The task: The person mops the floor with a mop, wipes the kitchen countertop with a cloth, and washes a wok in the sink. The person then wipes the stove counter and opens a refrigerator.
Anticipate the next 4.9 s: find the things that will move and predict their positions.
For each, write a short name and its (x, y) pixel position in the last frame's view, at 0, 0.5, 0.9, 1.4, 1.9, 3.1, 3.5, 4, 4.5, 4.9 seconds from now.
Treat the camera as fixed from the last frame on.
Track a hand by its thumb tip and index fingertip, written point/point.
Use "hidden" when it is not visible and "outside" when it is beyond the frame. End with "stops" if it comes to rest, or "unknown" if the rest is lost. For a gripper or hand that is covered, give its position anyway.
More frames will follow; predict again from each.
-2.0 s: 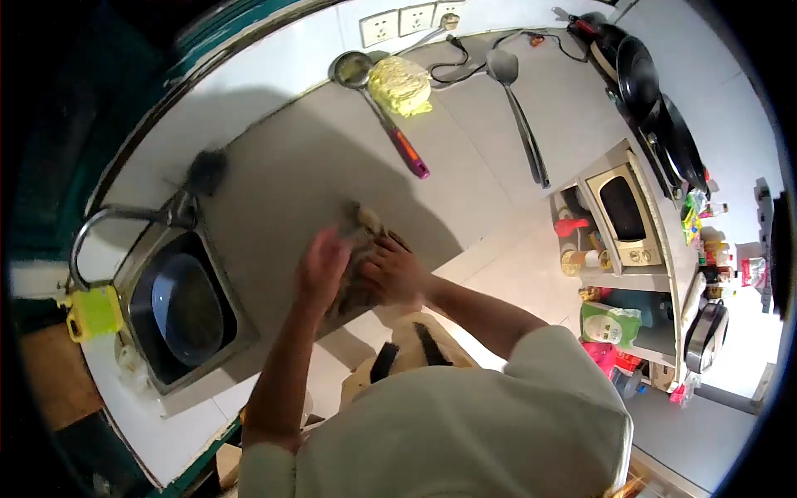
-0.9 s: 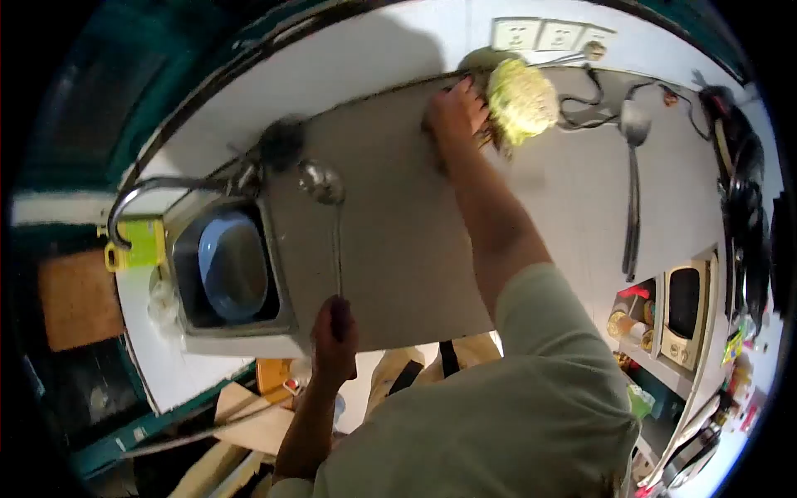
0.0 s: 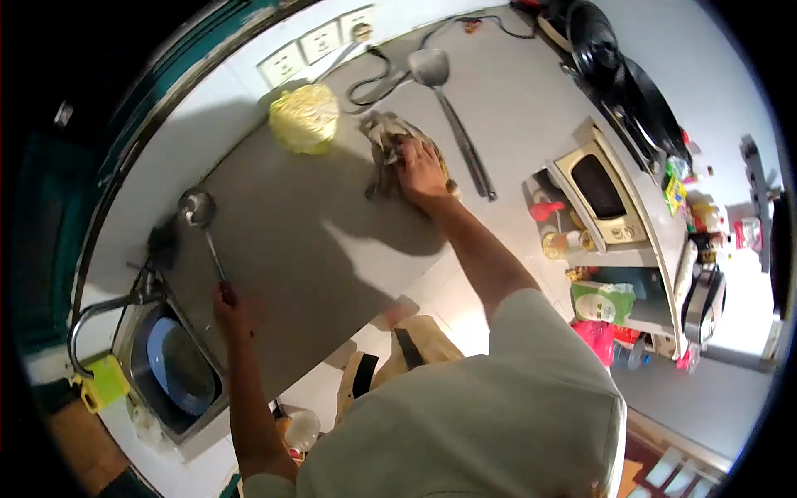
brown dish cloth: (398, 152) (335, 276) (265, 305) (267, 293) stops
blue plastic basin: (181, 366) (181, 366) (181, 366) (195, 352) (176, 382) (146, 389) (145, 380) (142, 375) (140, 377) (131, 387)
left hand: (234, 294)/(221, 285) (234, 272)/(229, 272) (207, 382)/(196, 376) (186, 395)/(183, 395) (161, 415)/(161, 412) (127, 415)/(120, 405) (124, 405)/(116, 396) (114, 394)/(110, 388) (114, 397)/(111, 390) (111, 413)/(109, 410)
right hand: (397, 168)/(398, 153) (318, 313)/(312, 307) (250, 296)/(242, 277) (331, 306)/(326, 286) (318, 302)/(319, 284) (150, 303)/(131, 300) (149, 276)/(142, 268) (183, 326)/(170, 307) (238, 341)/(228, 327) (239, 347)/(229, 334)

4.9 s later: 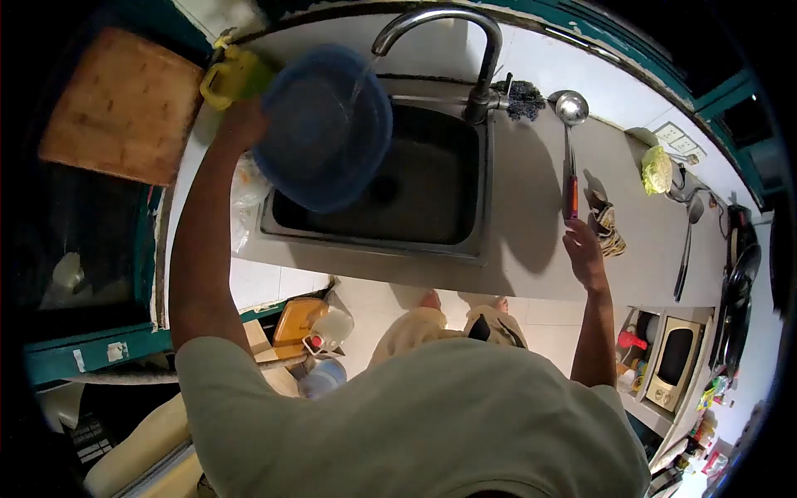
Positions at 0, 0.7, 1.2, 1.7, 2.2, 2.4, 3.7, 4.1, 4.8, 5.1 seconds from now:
blue plastic basin: (323, 128) (356, 163) (336, 138) (338, 137) (301, 140) (308, 142) (378, 177) (384, 174) stops
left hand: (263, 114)/(260, 109) (285, 193)/(296, 188) (272, 171)/(273, 170) (275, 171)/(268, 163) (262, 150)/(253, 126) (255, 153)/(246, 148) (341, 187)/(345, 176) (351, 166)/(344, 162) (616, 245)/(618, 220) (624, 248)/(632, 237)
right hand: (567, 239)/(568, 223) (561, 238)/(561, 223) (566, 249)/(567, 235) (572, 258)/(571, 245) (567, 259)/(564, 248) (573, 266)/(570, 253) (506, 107)/(504, 88) (590, 280)/(602, 252) (612, 433)/(617, 424) (628, 421)/(631, 414)

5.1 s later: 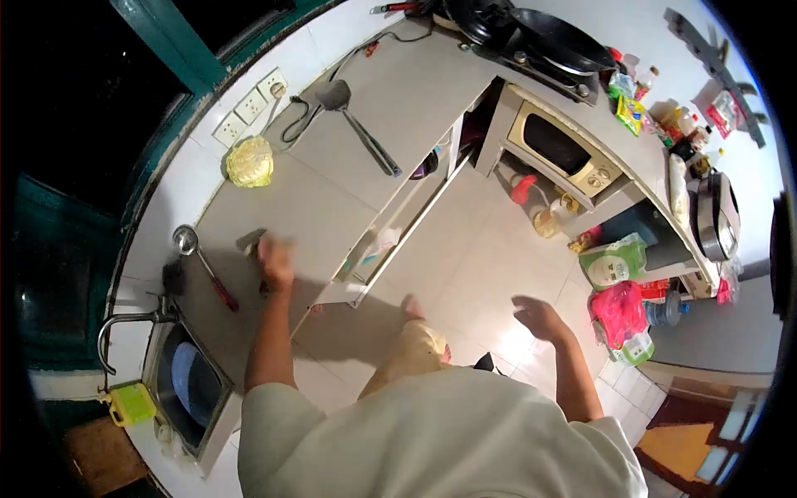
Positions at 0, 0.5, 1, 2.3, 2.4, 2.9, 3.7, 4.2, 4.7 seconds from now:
brown dish cloth: (264, 251) (302, 214) (349, 120) (232, 263) (227, 262) hidden hidden hidden hidden
metal spatula: (357, 127) (353, 121) (426, 66) (373, 96) (368, 92) (343, 94) stops
yellow seasoning packet: (629, 115) (629, 115) (629, 115) (629, 115) (629, 115) (629, 115) (629, 115) (628, 112) (624, 91)
left hand: (284, 249)/(275, 237) (322, 215)/(310, 198) (361, 109)/(345, 101) (229, 253)/(227, 248) (217, 257)/(217, 250) (229, 245)/(221, 243) (376, 72)/(367, 57) (436, 62)/(435, 56) (424, 75)/(423, 73)
right hand: (515, 312)/(514, 298) (376, 159)/(386, 149) (467, 104)/(466, 94) (404, 125)/(406, 120) (391, 131)/(395, 126) (342, 138)/(348, 130) (620, 122)/(619, 123) (636, 118)/(641, 125) (631, 99)/(630, 102)

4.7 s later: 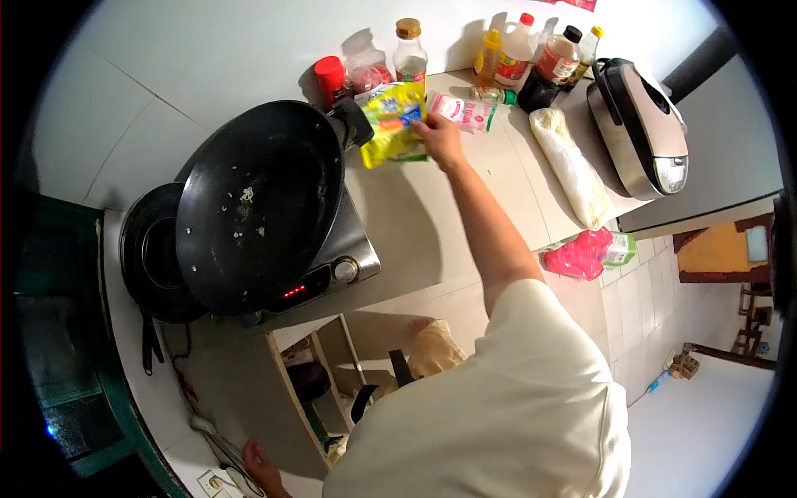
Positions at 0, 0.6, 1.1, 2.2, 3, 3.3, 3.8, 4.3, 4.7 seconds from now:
brown dish cloth: hidden hidden hidden hidden outside outside (326, 497) (545, 215) (527, 157)
yellow seasoning packet: (392, 124) hidden hidden hidden hidden hidden hidden hidden (355, 115)
pink seasoning packet: (462, 111) (462, 111) (452, 105) (462, 78) stops
left hand: (256, 450)/(251, 441) (272, 442)/(265, 434) (273, 438)/(268, 432) (279, 441)/(278, 434) outside outside outside (383, 407)/(382, 393) (366, 397)/(362, 385)
right hand: (414, 124)/(415, 126) (429, 125)/(444, 117) (465, 95)/(468, 99) (443, 229)/(447, 235) (339, 460)/(335, 459) (352, 484)/(350, 482) (322, 480)/(324, 469) (528, 206)/(556, 191) (498, 161)/(519, 144)

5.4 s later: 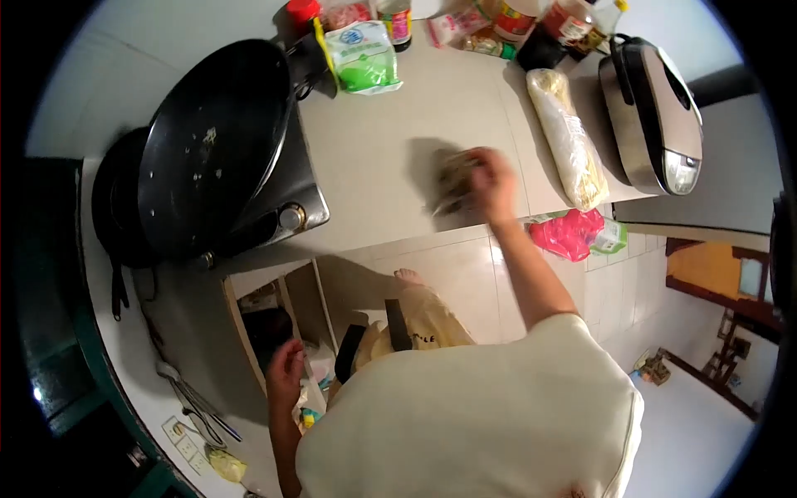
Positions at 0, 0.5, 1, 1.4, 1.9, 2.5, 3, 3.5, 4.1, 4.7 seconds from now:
brown dish cloth: (458, 182) (325, 160) (429, 129) (435, 134) (435, 134) (435, 134) hidden hidden hidden hidden
large black wok: (215, 149) (215, 149) (215, 149) (215, 149) (215, 149) (215, 154) (100, 305) outside outside outside
left hand: (300, 356)/(298, 342) (300, 390)/(295, 378) (305, 413)/(299, 403) (280, 402)/(277, 393) (157, 309)/(150, 291) (126, 207)/(135, 204) (91, 407)/(93, 392) outside outside outside
right hand: (470, 178)/(464, 163) (329, 200)/(312, 170) (426, 148)/(418, 125) (359, 116)/(359, 74) (329, 60)/(343, 47) (300, 43)/(297, 51) unknown

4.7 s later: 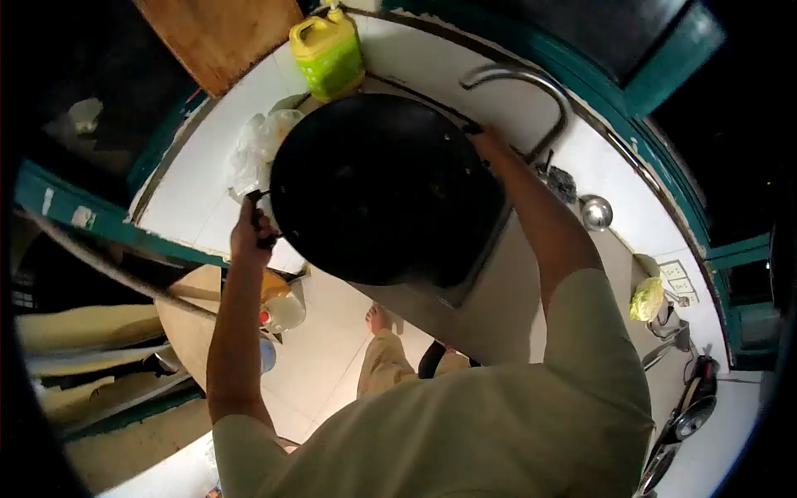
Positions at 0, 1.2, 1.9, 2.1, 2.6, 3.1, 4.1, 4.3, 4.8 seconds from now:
left hand: (246, 198)/(256, 209) (281, 203)/(291, 216) (288, 211)/(296, 222) (288, 210)/(298, 220) (287, 209)/(297, 219) (290, 207)/(298, 216) (290, 208)/(298, 218) (288, 206)/(296, 216) (282, 203)/(296, 215)
right hand: (468, 136)/(473, 137) (568, 214)/(567, 203) (551, 184)/(546, 161) (538, 191)/(535, 171) (364, 179)/(364, 169) (379, 221)/(381, 210) (500, 196)/(501, 191) (558, 208)/(564, 199) (414, 173)/(417, 160)

